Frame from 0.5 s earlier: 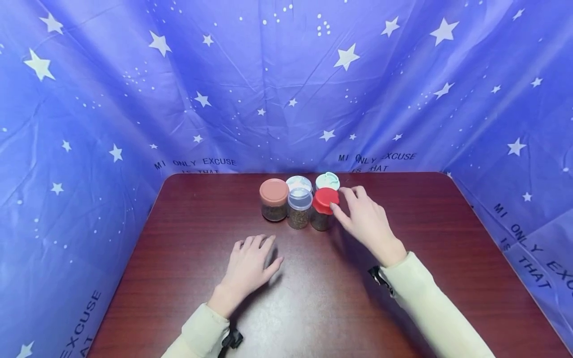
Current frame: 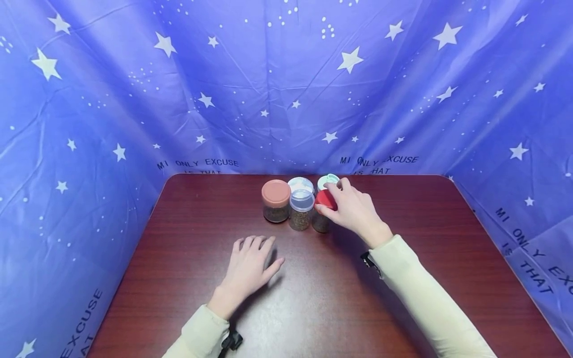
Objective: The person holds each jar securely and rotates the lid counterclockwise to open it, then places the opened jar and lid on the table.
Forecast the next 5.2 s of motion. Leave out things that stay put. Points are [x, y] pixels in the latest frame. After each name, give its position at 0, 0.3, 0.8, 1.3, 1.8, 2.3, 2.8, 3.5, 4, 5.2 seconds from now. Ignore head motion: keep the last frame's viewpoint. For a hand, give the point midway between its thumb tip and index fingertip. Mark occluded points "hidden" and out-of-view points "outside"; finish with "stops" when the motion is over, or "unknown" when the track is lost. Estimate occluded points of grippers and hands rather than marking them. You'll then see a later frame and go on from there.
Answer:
clear jar of dried herbs: [322, 221] [322, 221] [321, 221] [325, 226] [322, 235] [312, 241] [305, 250] stops
red screw lid: [327, 201] [327, 201] [327, 202] [335, 206] [337, 216] [332, 223] [326, 232] [325, 232] [321, 232] [310, 234]
left hand: [286, 249] [285, 248] [284, 249] [279, 249] [277, 248] [276, 249] [276, 250] [286, 244] [315, 247] [315, 246]
right hand: [330, 199] [329, 199] [329, 200] [336, 205] [338, 212] [332, 219] [326, 228] [325, 227] stops

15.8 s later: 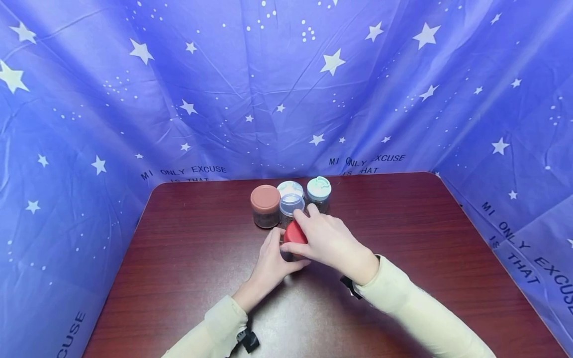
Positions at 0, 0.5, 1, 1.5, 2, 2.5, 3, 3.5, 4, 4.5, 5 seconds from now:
right hand: [298, 237] [299, 241] [301, 246] [296, 236] [300, 243] [297, 238] [299, 240] [298, 240] [300, 236] [301, 242] [303, 249]

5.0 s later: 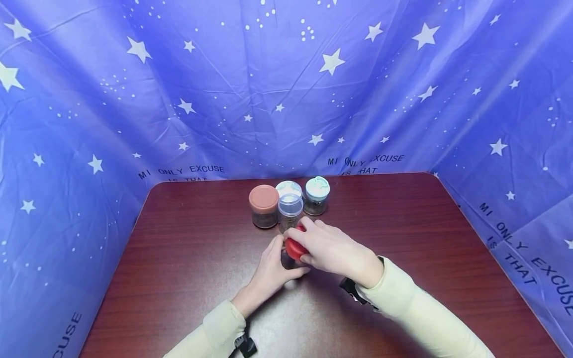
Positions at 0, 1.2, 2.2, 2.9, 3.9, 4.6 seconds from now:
red screw lid: [298, 245] [324, 228] [373, 214] [381, 220] [380, 223] [385, 224]
right hand: [301, 249] [325, 226] [377, 211] [389, 219] [385, 214] [343, 229]

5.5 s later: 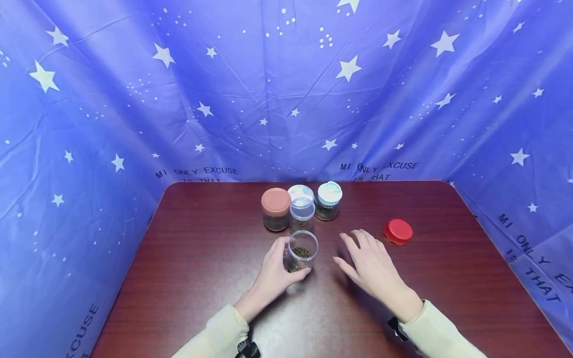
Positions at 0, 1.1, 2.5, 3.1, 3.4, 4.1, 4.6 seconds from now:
clear jar of dried herbs: [301, 253] [235, 204] [192, 205] stops
left hand: [309, 256] [244, 208] [198, 208] [195, 197] [231, 204] [299, 245] [306, 251]
right hand: [346, 247] [350, 252] [347, 254] [347, 256] [346, 255] [337, 253] [334, 254]

